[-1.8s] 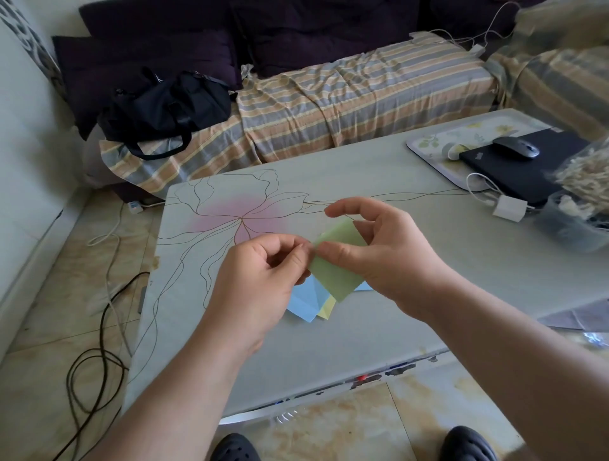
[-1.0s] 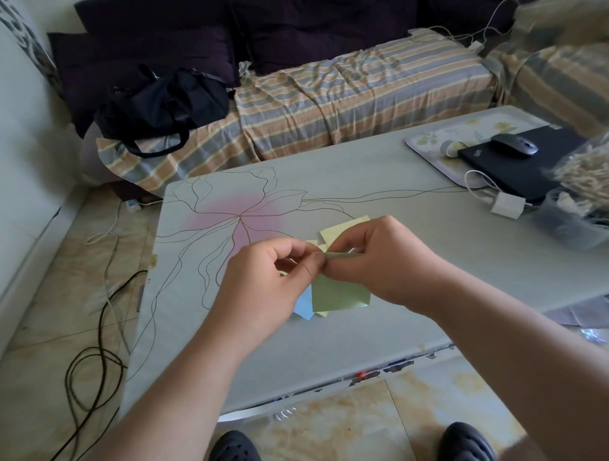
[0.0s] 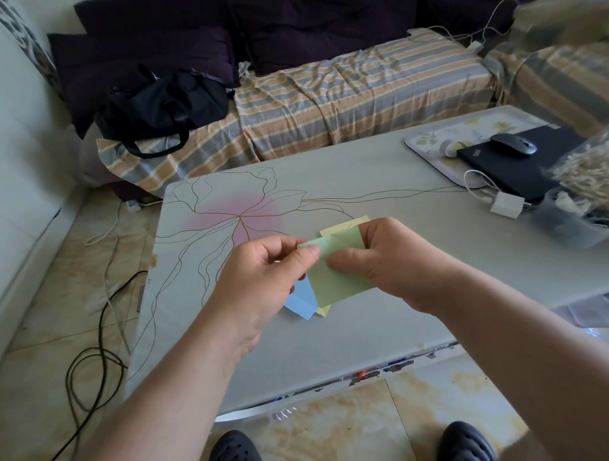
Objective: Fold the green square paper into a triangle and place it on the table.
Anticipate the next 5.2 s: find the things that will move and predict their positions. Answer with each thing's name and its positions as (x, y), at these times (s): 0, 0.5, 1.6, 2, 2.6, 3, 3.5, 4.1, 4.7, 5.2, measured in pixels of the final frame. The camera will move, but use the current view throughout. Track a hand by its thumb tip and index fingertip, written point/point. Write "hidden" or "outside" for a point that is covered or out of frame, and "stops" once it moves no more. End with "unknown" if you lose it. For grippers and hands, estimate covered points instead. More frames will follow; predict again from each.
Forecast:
green square paper: (336, 266) (338, 266) (346, 282) (350, 283) (326, 243) (315, 239) (328, 230) (331, 227) (322, 218) (333, 216)
left hand: (317, 246)/(318, 248) (314, 250)/(312, 251) (313, 256)/(315, 262) (320, 257)/(321, 264) (296, 234)/(296, 246) (277, 244)/(271, 231) (288, 245)/(302, 241) (307, 247)/(304, 239) (302, 241)/(299, 236) (310, 240)/(316, 239)
right hand: (331, 259)/(323, 257) (333, 261)/(324, 253) (314, 270)/(326, 265) (317, 267)/(328, 265) (334, 250)/(336, 241) (337, 268)/(315, 242) (333, 234)/(350, 242) (337, 227)/(354, 216) (311, 249)/(320, 255) (318, 242)/(326, 252)

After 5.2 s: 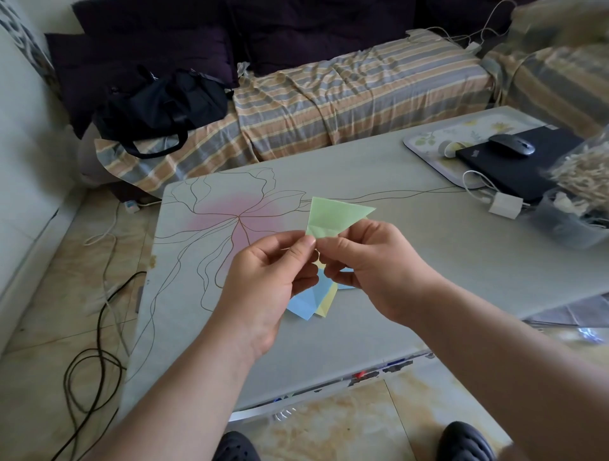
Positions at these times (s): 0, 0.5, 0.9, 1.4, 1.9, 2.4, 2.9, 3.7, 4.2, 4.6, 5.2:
green square paper: (333, 217) (330, 219) (322, 218) (314, 214) (309, 210) (310, 212) (317, 208) (324, 204) (331, 214) (327, 225) (336, 230)
left hand: (309, 241)/(316, 240) (316, 239)/(316, 248) (305, 239)/(308, 247) (297, 236)/(300, 249) (286, 229)/(291, 240) (298, 231)/(298, 246) (325, 223)/(329, 232) (310, 218)/(328, 222) (303, 227)/(320, 231) (304, 231)/(305, 238) (320, 234)/(319, 242)
right hand: (318, 242)/(325, 252) (320, 241)/(327, 255) (328, 234)/(329, 240) (338, 222)/(357, 231) (346, 218)/(338, 230) (330, 228)/(336, 241) (327, 221)/(326, 232) (336, 217)/(337, 228) (341, 225)/(347, 233) (333, 240)/(338, 246) (355, 239)/(357, 243)

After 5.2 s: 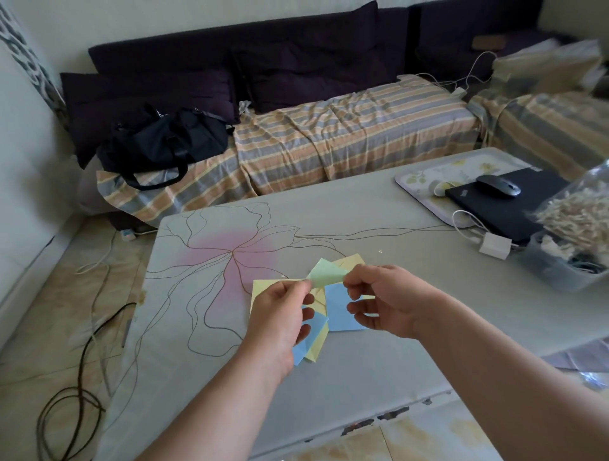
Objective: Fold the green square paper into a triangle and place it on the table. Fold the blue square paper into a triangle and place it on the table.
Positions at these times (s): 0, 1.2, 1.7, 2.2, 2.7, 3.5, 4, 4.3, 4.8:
green square paper: (325, 273) (409, 276) (409, 267) (416, 281) stops
blue square paper: (344, 308) (353, 297) (336, 335) (306, 309) (299, 263) (290, 255) (285, 284) (287, 296) (297, 269)
blue square paper: (310, 336) (295, 327) (268, 343) (267, 368) stops
yellow square paper: (349, 265) (360, 276) (357, 301) (330, 346) stops
yellow square paper: (318, 346) (277, 330) (255, 339) (285, 372) stops
left hand: (309, 278)/(309, 285) (371, 309)/(363, 285) (355, 348)/(348, 297) (307, 290)/(297, 270) (276, 257)/(290, 260) (291, 269)/(297, 269) (244, 247)/(300, 264) (283, 278)/(289, 274) (282, 274)/(279, 256)
right hand: (344, 283)/(346, 288) (431, 281)/(439, 264) (384, 291)/(385, 292) (335, 290)/(341, 291) (322, 276)/(322, 271) (334, 275)/(338, 259) (321, 294)/(313, 284) (319, 303)/(307, 294) (330, 295)/(305, 273)

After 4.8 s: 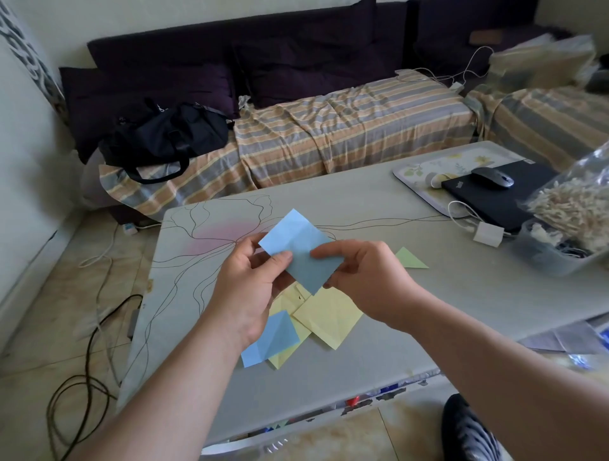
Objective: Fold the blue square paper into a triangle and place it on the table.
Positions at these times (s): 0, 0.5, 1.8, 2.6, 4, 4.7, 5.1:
blue square paper: (302, 250) (307, 295) (305, 267) (314, 285) (312, 272) stops
left hand: (287, 257)/(284, 240) (302, 272)/(300, 249) (295, 265)/(301, 258) (311, 261)/(319, 250) (303, 252)/(303, 238) (301, 257)/(304, 241) (301, 257)/(302, 240)
right hand: (332, 276)/(309, 255) (322, 268)/(320, 238) (312, 283)/(320, 280) (313, 277)/(335, 262) (325, 257)/(329, 237) (335, 247)/(343, 228) (343, 246)/(348, 225)

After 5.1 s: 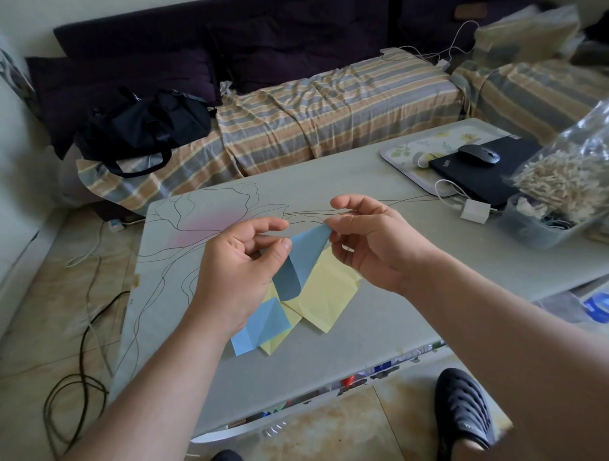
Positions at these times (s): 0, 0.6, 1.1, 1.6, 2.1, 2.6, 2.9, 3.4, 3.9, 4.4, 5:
blue square paper: (300, 259) (300, 258) (294, 252) (291, 247) (282, 241) (291, 253) (296, 257) (294, 256) (297, 246) (288, 235) (290, 237)
left hand: (284, 241)/(284, 224) (289, 238)/(285, 220) (280, 234)/(274, 216) (277, 232)/(269, 213) (264, 233)/(253, 216) (274, 233)/(268, 216) (285, 237)/(276, 217) (282, 235)/(272, 216) (283, 231)/(270, 213) (307, 246)/(278, 218) (301, 256)/(296, 239)
right hand: (327, 228)/(331, 206) (305, 247)/(297, 249) (306, 244)/(307, 255) (298, 244)/(300, 261) (294, 252)/(304, 271) (303, 248)/(304, 255) (300, 248)/(297, 253) (300, 249)/(296, 254) (308, 238)/(317, 245) (301, 245)/(311, 246) (313, 232)/(323, 235)

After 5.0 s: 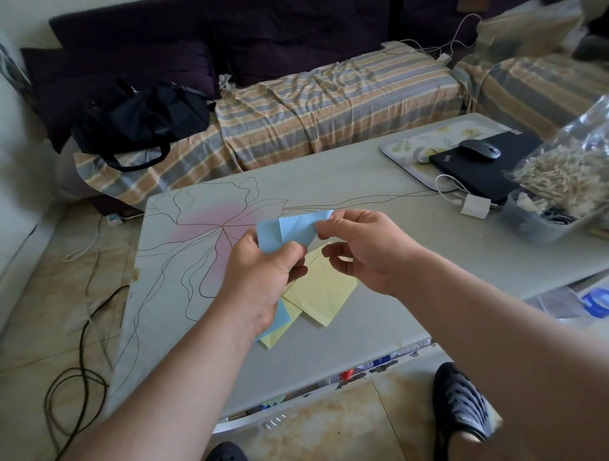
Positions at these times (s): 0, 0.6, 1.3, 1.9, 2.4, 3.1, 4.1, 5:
blue square paper: (290, 231) (281, 230) (307, 278) (300, 258) (311, 261) (301, 246) (300, 229) (292, 226)
left hand: (301, 250)/(296, 233) (296, 245)/(285, 232) (318, 249)/(310, 237) (297, 232)/(302, 238) (304, 237)/(305, 238) (291, 227)/(289, 233) (285, 230)/(290, 226) (279, 228)/(282, 218)
right hand: (314, 226)/(324, 229) (341, 195)/(330, 207) (316, 255)/(315, 259) (305, 236)/(305, 248) (312, 234)/(313, 245) (316, 227)/(320, 235) (320, 218)/(328, 225) (312, 240)/(303, 227)

